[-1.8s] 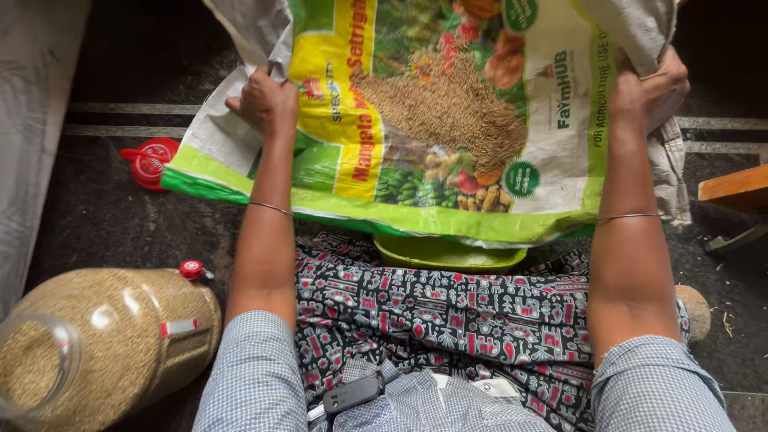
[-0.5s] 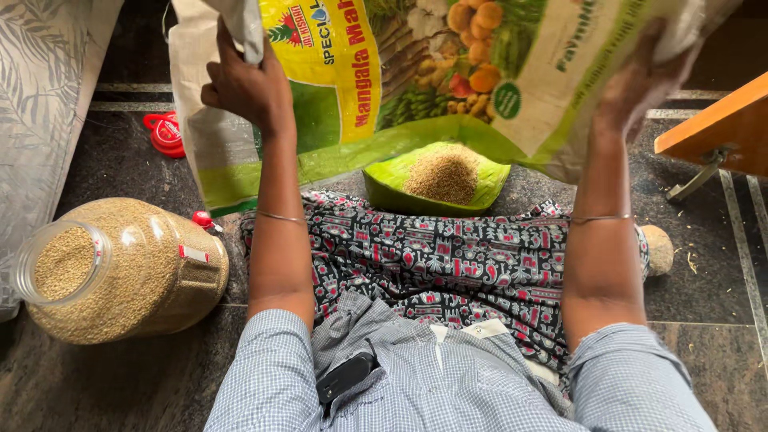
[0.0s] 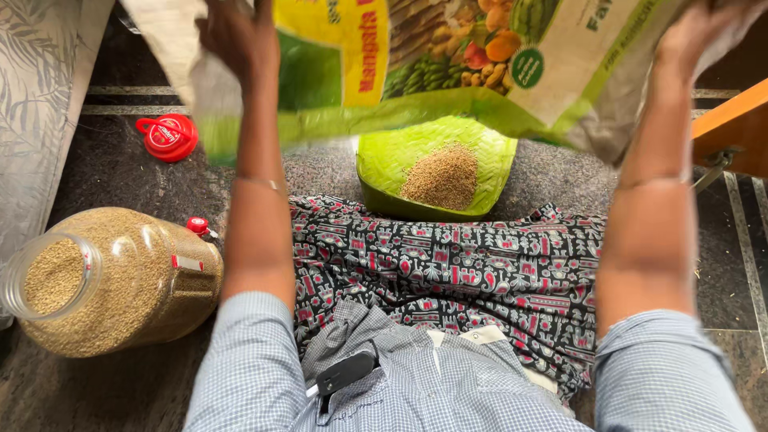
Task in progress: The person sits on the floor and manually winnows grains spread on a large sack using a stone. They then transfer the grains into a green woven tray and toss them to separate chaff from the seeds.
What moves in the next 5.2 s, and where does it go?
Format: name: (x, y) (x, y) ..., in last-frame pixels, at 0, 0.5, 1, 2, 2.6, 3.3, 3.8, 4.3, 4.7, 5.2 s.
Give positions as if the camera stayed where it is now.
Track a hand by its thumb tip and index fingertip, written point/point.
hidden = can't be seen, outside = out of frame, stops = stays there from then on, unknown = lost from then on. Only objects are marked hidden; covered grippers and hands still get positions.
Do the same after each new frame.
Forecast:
printed white and green sack: (444, 48) (448, 51) (488, 71) (426, 124) stops
green woven winnowing tray: (437, 162) (437, 162) (420, 135) (448, 114) (424, 133) (428, 164) (437, 171) (413, 166) (441, 170) (454, 171)
pile of tan grains: (442, 179) (442, 179) (424, 165) (438, 176) (431, 206) (428, 216) (473, 233) (434, 224) (432, 224) (429, 218)
left hand: outside (386, 155)/(352, 149) (351, 168)/(350, 162) (329, 191)/(326, 165) (355, 231)/(341, 203) (339, 203)/(329, 179) (327, 187)/(345, 176) (305, 185)/(339, 175) (340, 196)/(353, 184) (336, 192)/(356, 182)
right hand: outside (520, 136)/(532, 119) (513, 144)/(509, 139) (465, 179)/(462, 156) (566, 183)/(518, 166) (545, 225)/(513, 204) (559, 213)/(534, 199) (547, 205)/(500, 204) (572, 192)/(521, 184) (589, 200)/(537, 187)

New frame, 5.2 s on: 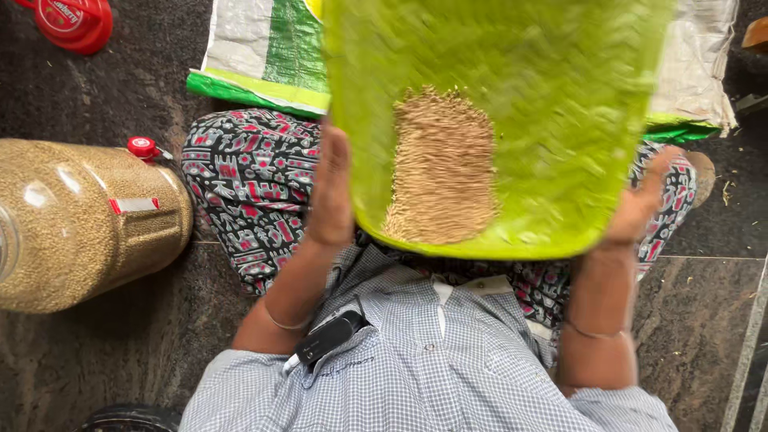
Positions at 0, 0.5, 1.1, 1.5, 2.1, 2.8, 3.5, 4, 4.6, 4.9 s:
green woven winnowing tray: (492, 114) (481, 113) (468, 108) (474, 112) (442, 106) (424, 89) (463, 10) (442, 57) (454, 50) outside
pile of tan grains: (442, 168) (432, 174) (461, 161) (423, 148) (435, 165) (437, 120) (482, 32) (462, 67) (473, 50) outside
left hand: (309, 130)/(338, 102) (321, 143)/(328, 111) (324, 139)/(325, 98) (318, 147)/(319, 114) (317, 144)/(316, 103) (304, 144)/(295, 96) (305, 121)/(292, 60) (325, 122)/(312, 74) (330, 118)/(329, 71) (315, 99)/(297, 27)
right hand: (671, 152)/(593, 119) (657, 148)/(573, 120) (660, 149)/(569, 116) (677, 158)/(566, 121) (607, 141)/(549, 129) (584, 113)/(543, 102) (690, 76)/(631, 52) (613, 76)/(567, 69) (619, 75)/(576, 65) (712, 53)/(650, 28)

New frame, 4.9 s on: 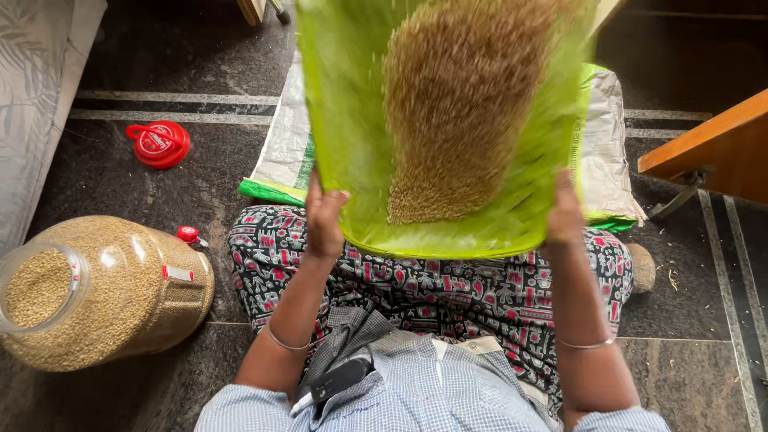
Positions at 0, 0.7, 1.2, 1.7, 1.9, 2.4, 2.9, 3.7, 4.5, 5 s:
green woven winnowing tray: (444, 120) (434, 149) (460, 104) (461, 96) (458, 115) (475, 87) (465, 151) (489, 90) (455, 127) (481, 71)
pile of tan grains: (462, 102) (449, 118) (479, 72) (461, 113) (471, 95) (479, 88) (466, 165) (484, 90) (466, 93) (483, 91)
left hand: (339, 194)/(333, 159) (346, 200)/(347, 170) (343, 186)/(333, 146) (328, 140)/(325, 135) (341, 156)/(344, 144) (325, 138)/(328, 122) (357, 160)/(364, 154) (331, 133)/(342, 117) (353, 162)/(352, 154) (342, 142)/(350, 128)
right hand: (569, 177)/(538, 170) (543, 188)/(520, 188) (586, 181)/(565, 170) (599, 153)/(579, 146) (570, 179)/(547, 166) (629, 151)/(601, 132) (600, 176)/(566, 180) (643, 158)/(608, 143) (560, 183)/(540, 178) (621, 145)/(613, 133)

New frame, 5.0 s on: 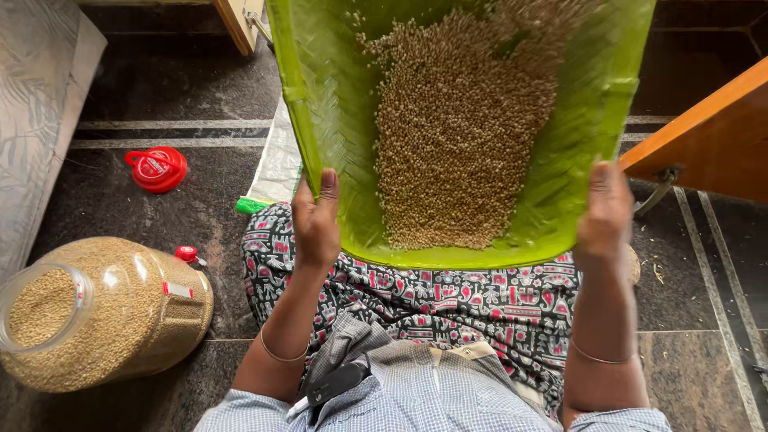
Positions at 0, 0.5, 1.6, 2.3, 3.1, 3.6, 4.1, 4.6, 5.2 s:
green woven winnowing tray: (456, 114) (438, 173) (426, 231) (425, 239) (437, 184) (438, 226) (449, 212) (474, 161) (453, 173)
pile of tan grains: (460, 132) (444, 188) (427, 231) (426, 239) (442, 203) (442, 231) (451, 189) (469, 156) (451, 164)
left hand: (330, 181)/(337, 168) (342, 213)/(348, 205) (350, 242)/(349, 237) (348, 250)/(348, 246) (340, 205)/(342, 202) (351, 234)/(360, 234) (355, 227)/(360, 227) (347, 199)/(355, 191) (332, 216)/(337, 209)
right hand: (588, 177)/(582, 166) (546, 219)/(537, 226) (518, 252)/(505, 252) (517, 255)/(503, 260) (541, 210)/(530, 211) (530, 254)/(519, 253) (540, 254)/(532, 248) (579, 229)/(553, 226) (572, 242)/(556, 230)

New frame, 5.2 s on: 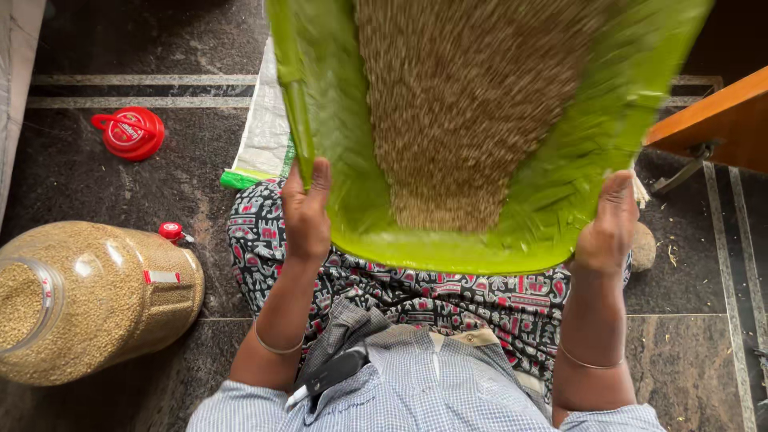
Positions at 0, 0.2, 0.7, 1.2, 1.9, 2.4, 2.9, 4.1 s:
green woven winnowing tray: (470, 108) (444, 152) (475, 102) (458, 120) (475, 117) (445, 192) (466, 199) (419, 219)
pile of tan grains: (468, 96) (446, 129) (475, 96) (464, 151) (477, 132) (449, 210) (436, 249) (432, 255)
left hand: (324, 168)/(331, 157) (343, 192)/(348, 184) (331, 158)/(342, 147) (342, 167)/(351, 162) (340, 166)/(349, 163) (353, 211)/(362, 206) (342, 237)/(346, 216) (263, 199)/(313, 183)
right hand: (608, 188)/(588, 172) (545, 205)/(534, 204) (617, 165)/(598, 152) (584, 182)/(575, 172) (605, 182)/(584, 183) (549, 229)/(531, 222) (587, 238)/(533, 223) (562, 247)/(511, 231)

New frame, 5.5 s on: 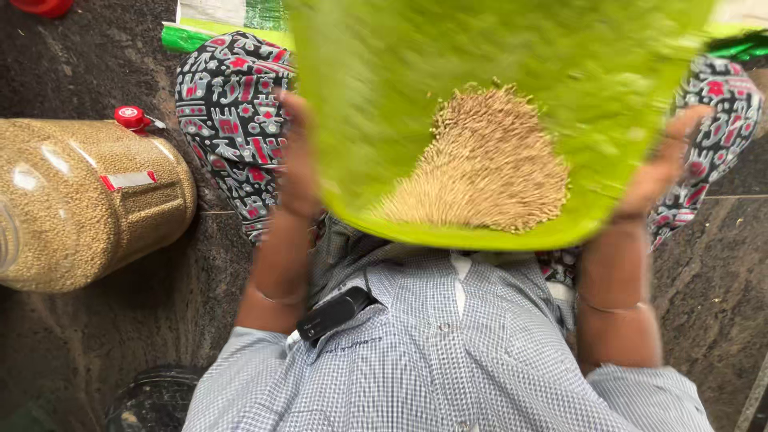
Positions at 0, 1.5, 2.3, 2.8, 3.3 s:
green woven winnowing tray: (480, 108) (514, 120) (477, 101) (473, 90) (463, 92)
pile of tan grains: (486, 166) (453, 170) (444, 168) (441, 174) (402, 175)
left hand: (325, 144)/(306, 99) (300, 145)/(306, 99) (211, 101)/(286, 52) (230, 109)/(299, 68) (217, 67)/(304, 42)
right hand: (701, 119)/(623, 104) (722, 140)/(647, 107) (759, 128)/(655, 76) (728, 145)/(611, 122) (688, 166)/(590, 137)

